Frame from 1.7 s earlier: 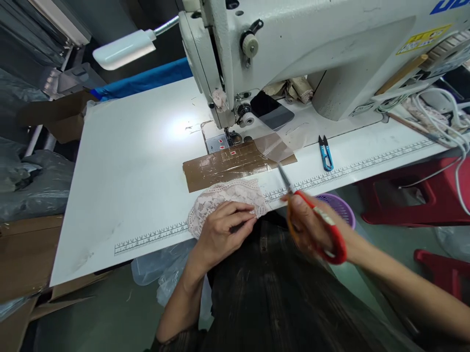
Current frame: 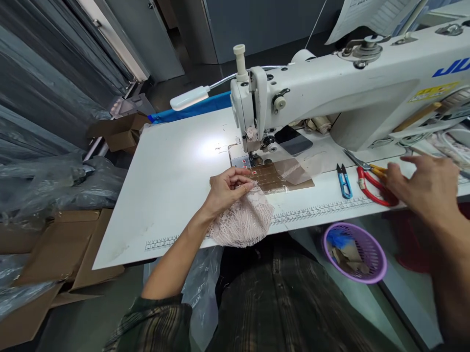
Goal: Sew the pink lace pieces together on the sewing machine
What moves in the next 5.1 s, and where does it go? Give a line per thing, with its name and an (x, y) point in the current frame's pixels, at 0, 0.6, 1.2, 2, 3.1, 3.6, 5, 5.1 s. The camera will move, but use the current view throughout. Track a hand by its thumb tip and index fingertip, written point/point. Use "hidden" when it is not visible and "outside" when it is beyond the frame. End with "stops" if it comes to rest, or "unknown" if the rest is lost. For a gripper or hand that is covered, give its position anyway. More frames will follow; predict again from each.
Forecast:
pink lace piece: (242, 217) (240, 218) (235, 216) (232, 219) (241, 220) (242, 215) (246, 212) (248, 211)
scissors with red and yellow handles: (373, 178) (372, 178) (312, 204) (266, 206) (381, 188) stops
left hand: (255, 186)/(251, 176) (254, 187)/(247, 174) (249, 185)/(243, 173) (245, 186)/(238, 172) (256, 191)/(233, 152) (252, 189)/(240, 159) (249, 192)/(245, 170) (249, 199)/(248, 176)
right hand: (383, 164)/(390, 160) (371, 185)/(374, 174) (299, 203)/(302, 187) (257, 205)/(266, 193) (261, 190)/(254, 181) (260, 180)/(261, 182) (264, 176)/(267, 179) (266, 174)/(269, 178)

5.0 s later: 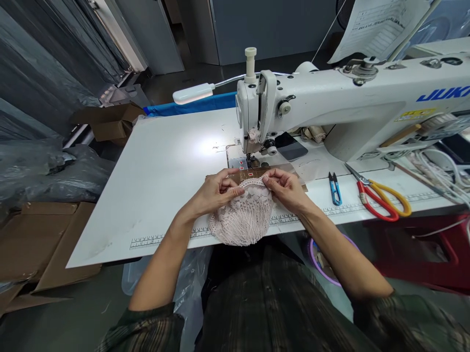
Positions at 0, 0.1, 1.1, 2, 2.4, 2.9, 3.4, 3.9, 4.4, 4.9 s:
pink lace piece: (242, 213) (243, 212) (246, 218) (238, 239) (222, 247) (212, 232) (221, 220) (222, 221) (244, 218) (245, 210)
left hand: (246, 193)/(242, 171) (246, 199)/(245, 178) (240, 252)/(250, 253) (226, 271)/(226, 259) (200, 267)/(197, 257) (182, 231)/(176, 216) (187, 212)/(184, 202) (196, 217)/(192, 204) (235, 206)/(240, 193) (241, 200)/(243, 185)
right hand: (262, 178)/(264, 182) (264, 176)/(266, 181) (287, 246)/(278, 246) (239, 291)/(230, 282) (219, 219)/(221, 216) (230, 208)/(233, 209) (205, 245)/(198, 219) (197, 253)/(199, 212) (257, 204)/(247, 193) (261, 183)/(257, 186)

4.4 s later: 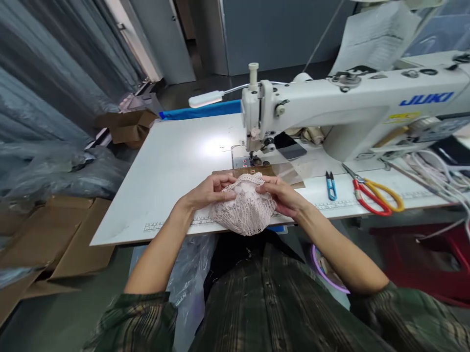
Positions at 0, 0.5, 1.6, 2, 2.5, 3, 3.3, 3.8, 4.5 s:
pink lace piece: (245, 204) (246, 200) (246, 190) (244, 191) (249, 190) (261, 189) (256, 186) stops
left hand: (237, 193)/(242, 184) (243, 190)/(245, 178) (224, 188)/(214, 173) (224, 189)/(215, 174) (225, 193)/(216, 176) (235, 202)/(233, 186) (226, 188)/(227, 179) (237, 196)/(227, 175) (218, 177)/(229, 180)
right hand: (256, 192)/(248, 183) (261, 176)/(258, 179) (272, 172)/(270, 172) (269, 172)/(269, 173) (273, 171)/(274, 169) (274, 170)/(279, 169) (277, 166)/(281, 164) (280, 168)/(281, 165) (279, 171)/(280, 166)

